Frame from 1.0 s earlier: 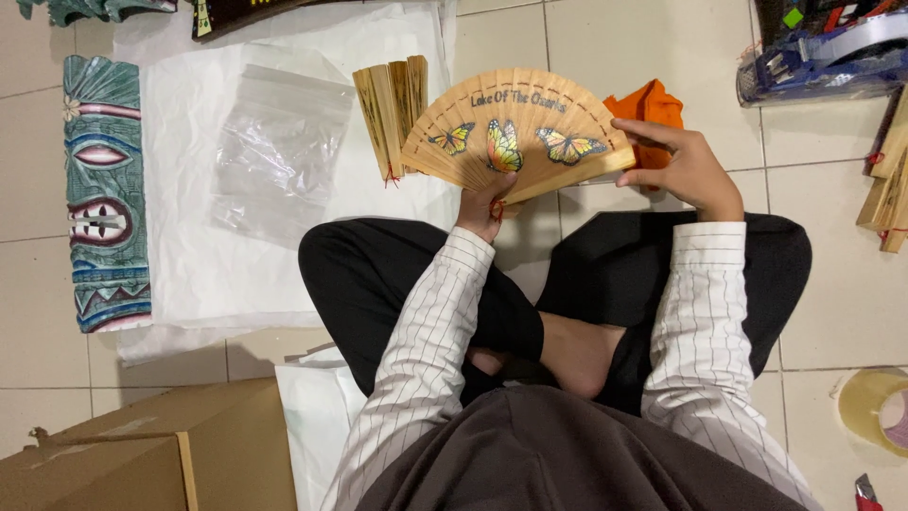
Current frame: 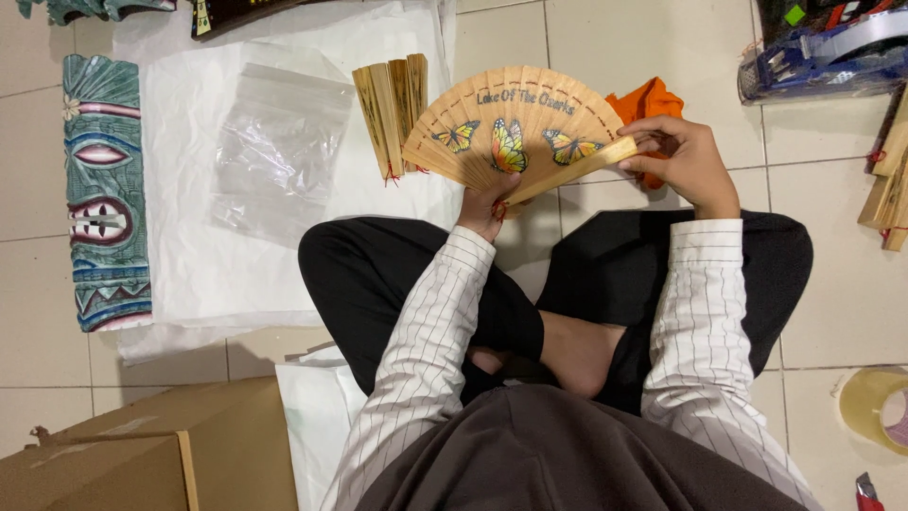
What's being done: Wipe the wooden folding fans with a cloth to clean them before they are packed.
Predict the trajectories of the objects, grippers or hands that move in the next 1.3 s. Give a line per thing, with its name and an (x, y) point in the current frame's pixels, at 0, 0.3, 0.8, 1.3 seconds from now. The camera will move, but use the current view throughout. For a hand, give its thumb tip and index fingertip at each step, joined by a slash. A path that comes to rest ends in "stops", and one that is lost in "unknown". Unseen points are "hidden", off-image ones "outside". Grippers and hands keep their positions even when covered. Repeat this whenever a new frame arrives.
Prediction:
right hand: (618, 168)/(623, 131) (622, 160)/(629, 120) (619, 150)/(627, 119) (625, 140)/(630, 120)

